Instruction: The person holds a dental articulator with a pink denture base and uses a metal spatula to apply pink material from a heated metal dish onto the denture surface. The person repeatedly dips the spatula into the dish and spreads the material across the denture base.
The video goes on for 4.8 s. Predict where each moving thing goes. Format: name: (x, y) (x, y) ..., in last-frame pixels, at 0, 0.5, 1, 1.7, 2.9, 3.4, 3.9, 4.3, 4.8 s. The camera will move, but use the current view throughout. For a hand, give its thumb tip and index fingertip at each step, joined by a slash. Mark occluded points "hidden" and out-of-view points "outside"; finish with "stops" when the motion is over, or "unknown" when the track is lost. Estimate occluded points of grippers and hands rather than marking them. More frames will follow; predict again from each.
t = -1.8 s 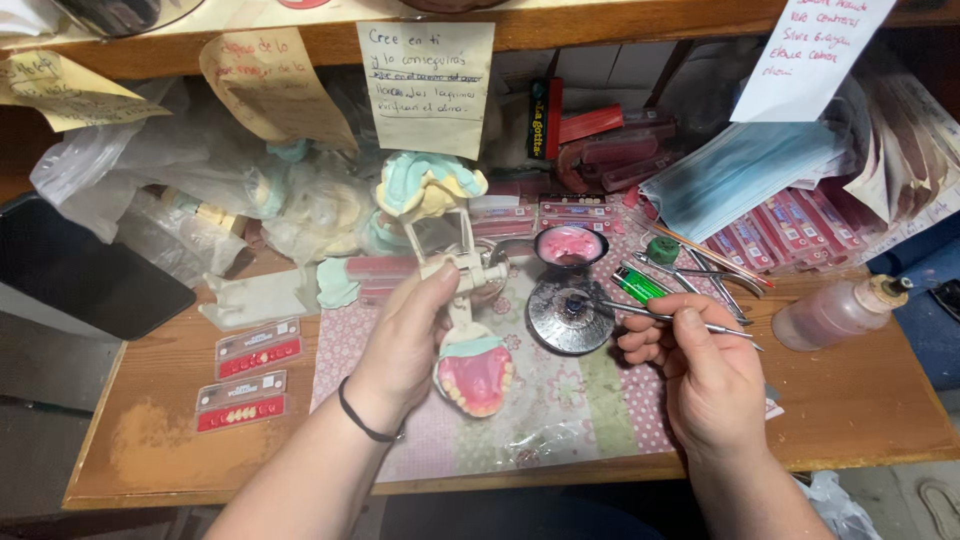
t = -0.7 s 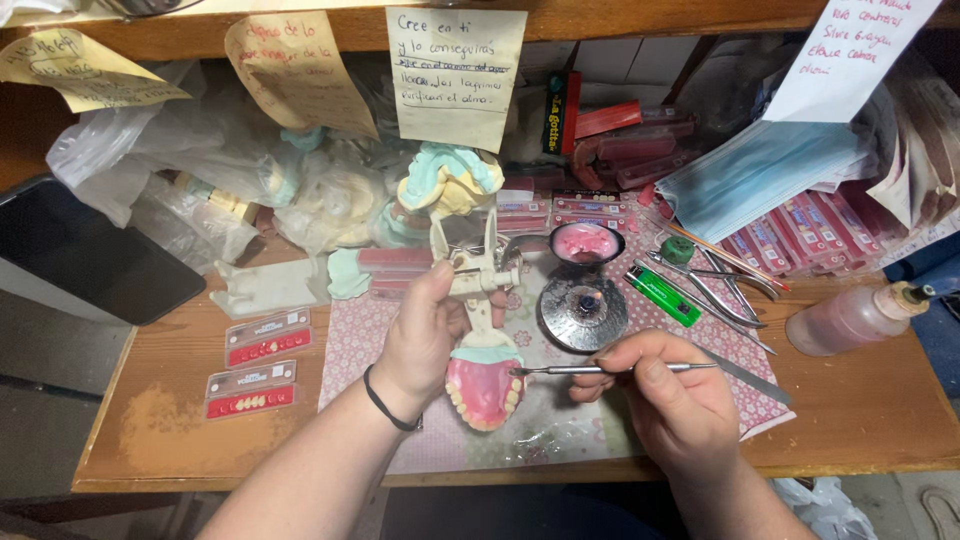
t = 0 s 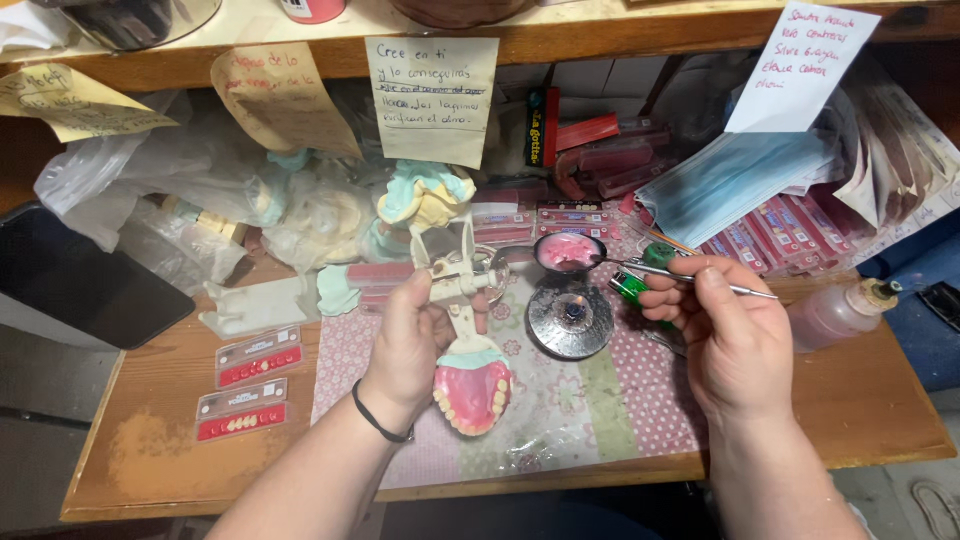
thin metal wax spatula: (681, 278) (667, 281) (664, 279) (602, 367) (594, 374) (581, 378) (587, 407) (574, 432) (566, 432)
left hand: (421, 276)/(474, 294) (422, 276)/(485, 285) (423, 277)/(484, 280) (421, 285)/(486, 301) (417, 277)/(485, 299) (411, 276)/(481, 292) (398, 273)/(470, 288) stops
right hand: (703, 268)/(675, 265) (685, 275)/(658, 270) (691, 273)/(659, 268) (641, 355)/(603, 360) (621, 369)/(588, 366) (618, 374)/(588, 373) (621, 430)/(588, 410) (594, 463)/(564, 432) (584, 474)/(549, 434)

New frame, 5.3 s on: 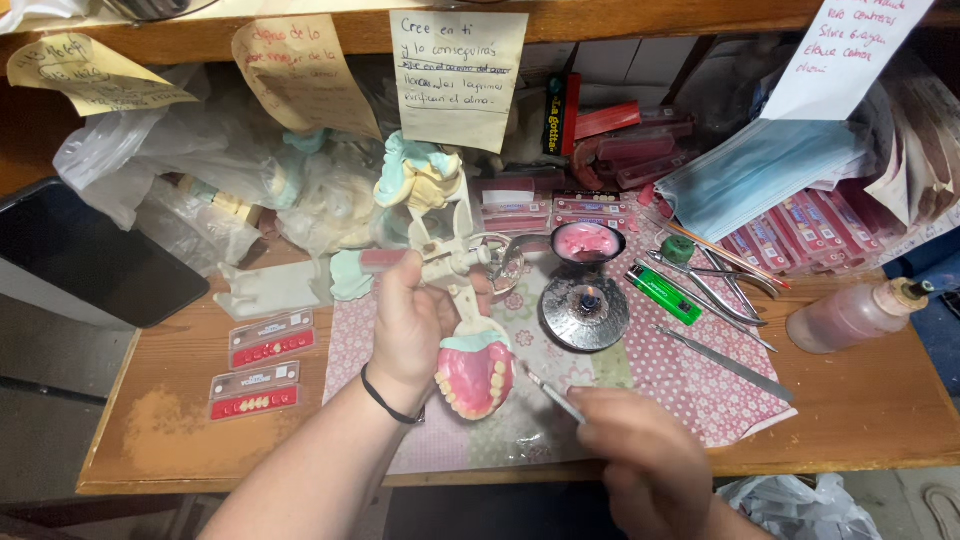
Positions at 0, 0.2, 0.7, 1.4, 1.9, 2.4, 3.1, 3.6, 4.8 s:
white dental articulator with pink denture: (454, 266) (457, 267) (455, 267) (452, 265) (469, 274) (480, 281) (487, 289) (490, 292) (466, 272)
thin metal wax spatula: (588, 424) (598, 380) (599, 384) (655, 351) (667, 320) (672, 327) (633, 361) (617, 370) (666, 324)
left hand: (412, 256)/(487, 282) (413, 259)/(483, 273) (412, 256)/(483, 276) (410, 255)/(481, 279) (437, 262)/(497, 274) (455, 270)/(501, 305) (466, 280)/(504, 319) (470, 281)/(514, 297) (423, 262)/(483, 270)
right hand: (621, 476)/(583, 434) (634, 393)/(592, 372) (641, 388)/(599, 380) (685, 343)/(637, 336) (681, 316)/(655, 304) (693, 320)/(663, 314) (656, 357)/(628, 358) (634, 369)/(609, 373) (691, 317)/(654, 313)

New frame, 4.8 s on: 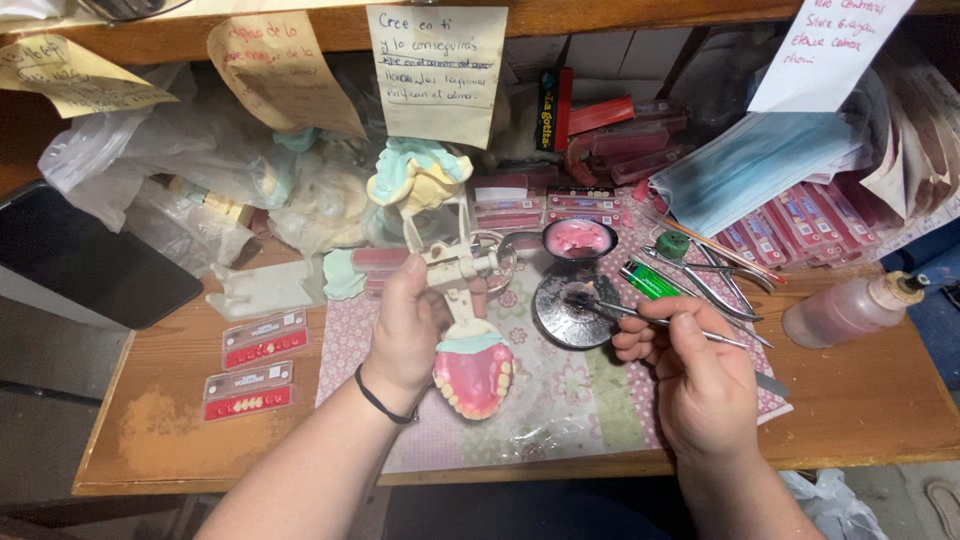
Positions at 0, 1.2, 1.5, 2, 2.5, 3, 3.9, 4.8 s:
white dental articulator with pink denture: (456, 270) (468, 276) stops
thin metal wax spatula: (657, 321) (668, 334) (607, 376) (603, 370) (599, 375) (602, 380) (690, 278) (661, 272)
left hand: (413, 260)/(474, 268) (443, 265)/(488, 298) (451, 270)/(496, 310) (450, 268)/(493, 324) (455, 269)/(499, 310) (458, 268)/(494, 319) (451, 262)/(496, 307) (450, 262)/(496, 307)
right hand: (682, 314)/(646, 309) (680, 323)/(645, 320) (625, 384)/(597, 375) (623, 380)/(594, 370) (616, 386)/(591, 374) (616, 391)/(592, 381) (718, 271)/(688, 268) (697, 268)/(661, 264)

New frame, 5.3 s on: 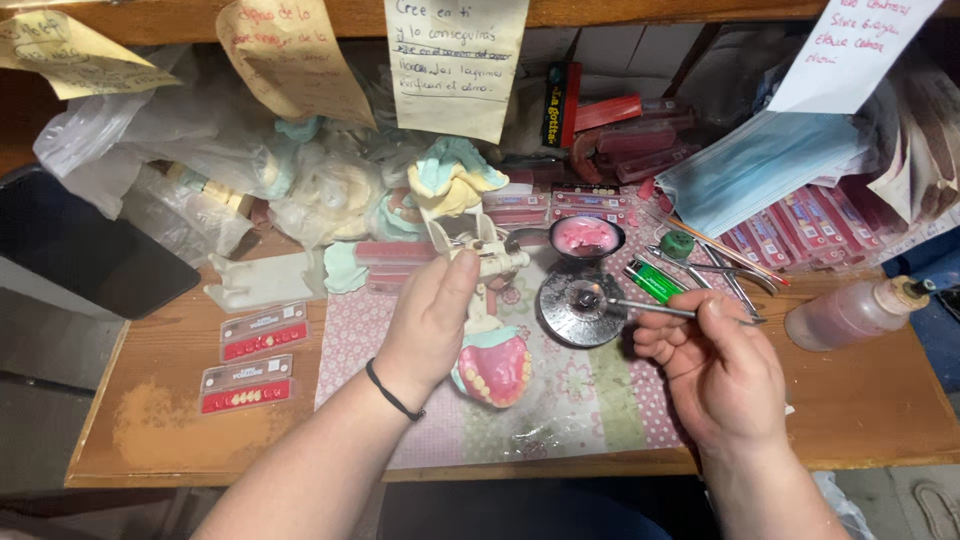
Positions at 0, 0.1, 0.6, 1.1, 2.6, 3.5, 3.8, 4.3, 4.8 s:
thin metal wax spatula: (670, 310) (664, 326) (615, 366) (617, 379) (630, 372) (620, 355) (616, 358) (622, 371) (618, 371)
left hand: (466, 254)/(466, 308) (470, 257)/(482, 304) (479, 262)/(458, 308) (475, 260)/(454, 307) (451, 253)/(499, 292) (452, 257)/(506, 294) (453, 258)/(506, 299) (459, 258)/(514, 288) (456, 259)/(506, 293)
right hand: (708, 304)/(675, 304) (693, 321)/(659, 318) (639, 373)/(612, 367) (644, 391)/(616, 383) (663, 376)/(628, 365) (660, 348)/(627, 347) (652, 357)/(620, 352) (643, 375)/(614, 368) (646, 377)/(617, 368)

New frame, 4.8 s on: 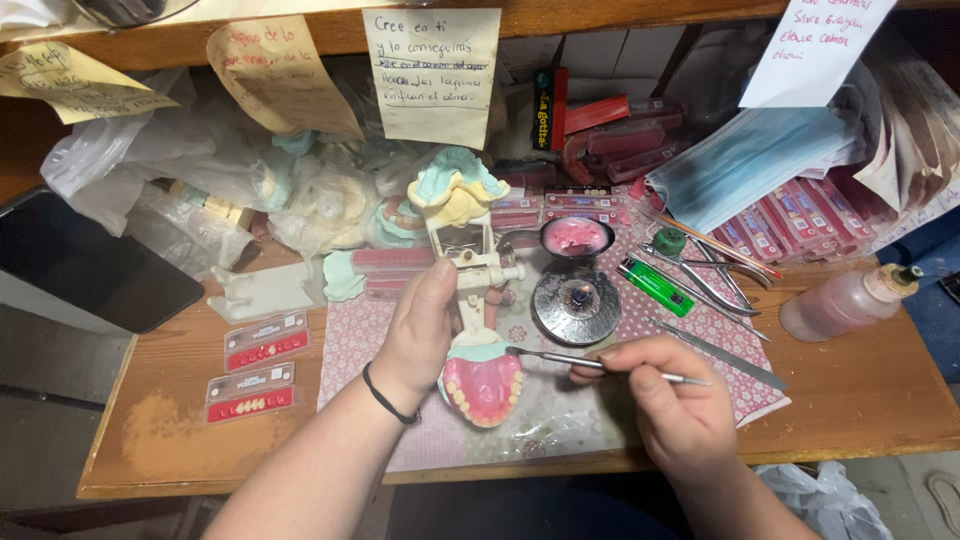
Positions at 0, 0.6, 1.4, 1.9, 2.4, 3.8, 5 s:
thin metal wax spatula: (607, 366) (592, 361) (672, 309) (673, 311) (678, 267) (605, 369) (596, 375)
left hand: (447, 263)/(498, 295) (419, 261)/(488, 295) (448, 263)/(493, 301) (462, 276)/(495, 302) (460, 272)/(488, 318) (472, 275)/(480, 321) (460, 266)/(492, 323)
right hand: (634, 371)/(607, 363) (627, 346)/(600, 352) (691, 298)/(659, 298) (695, 302)/(663, 300) (707, 257)/(677, 256) (633, 369)/(603, 367) (621, 384)/(595, 375)

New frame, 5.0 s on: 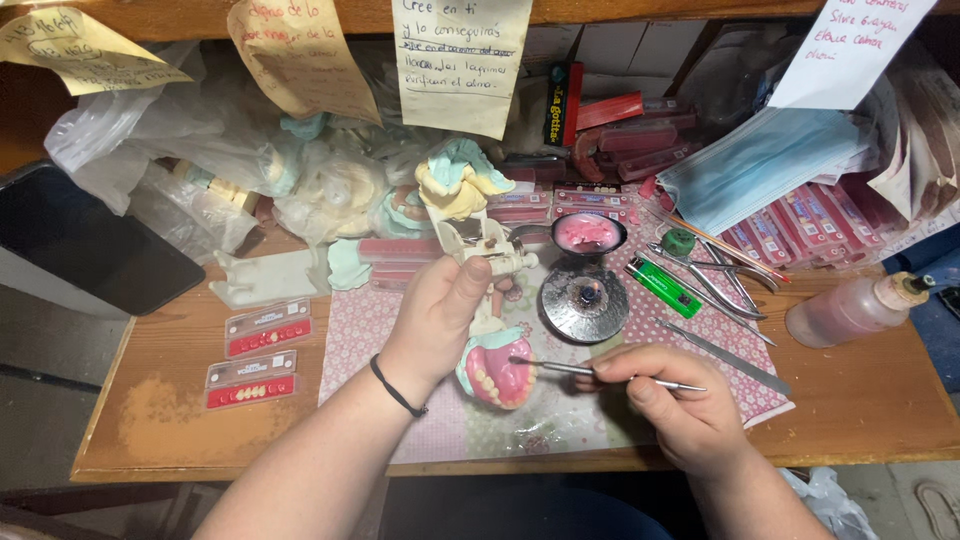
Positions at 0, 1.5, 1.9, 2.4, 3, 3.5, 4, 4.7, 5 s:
thin metal wax spatula: (607, 374) (677, 268) (685, 288) (619, 344) (608, 359) (700, 279) (684, 263) (682, 271) (675, 297)
right hand: (633, 384)/(606, 374) (716, 274)/(680, 256) (731, 284)/(692, 275) (658, 343)/(625, 337) (638, 357)/(607, 353) (736, 278)/(699, 271) (711, 257)/(678, 250) (720, 270)/(682, 258) (715, 291)/(678, 286)

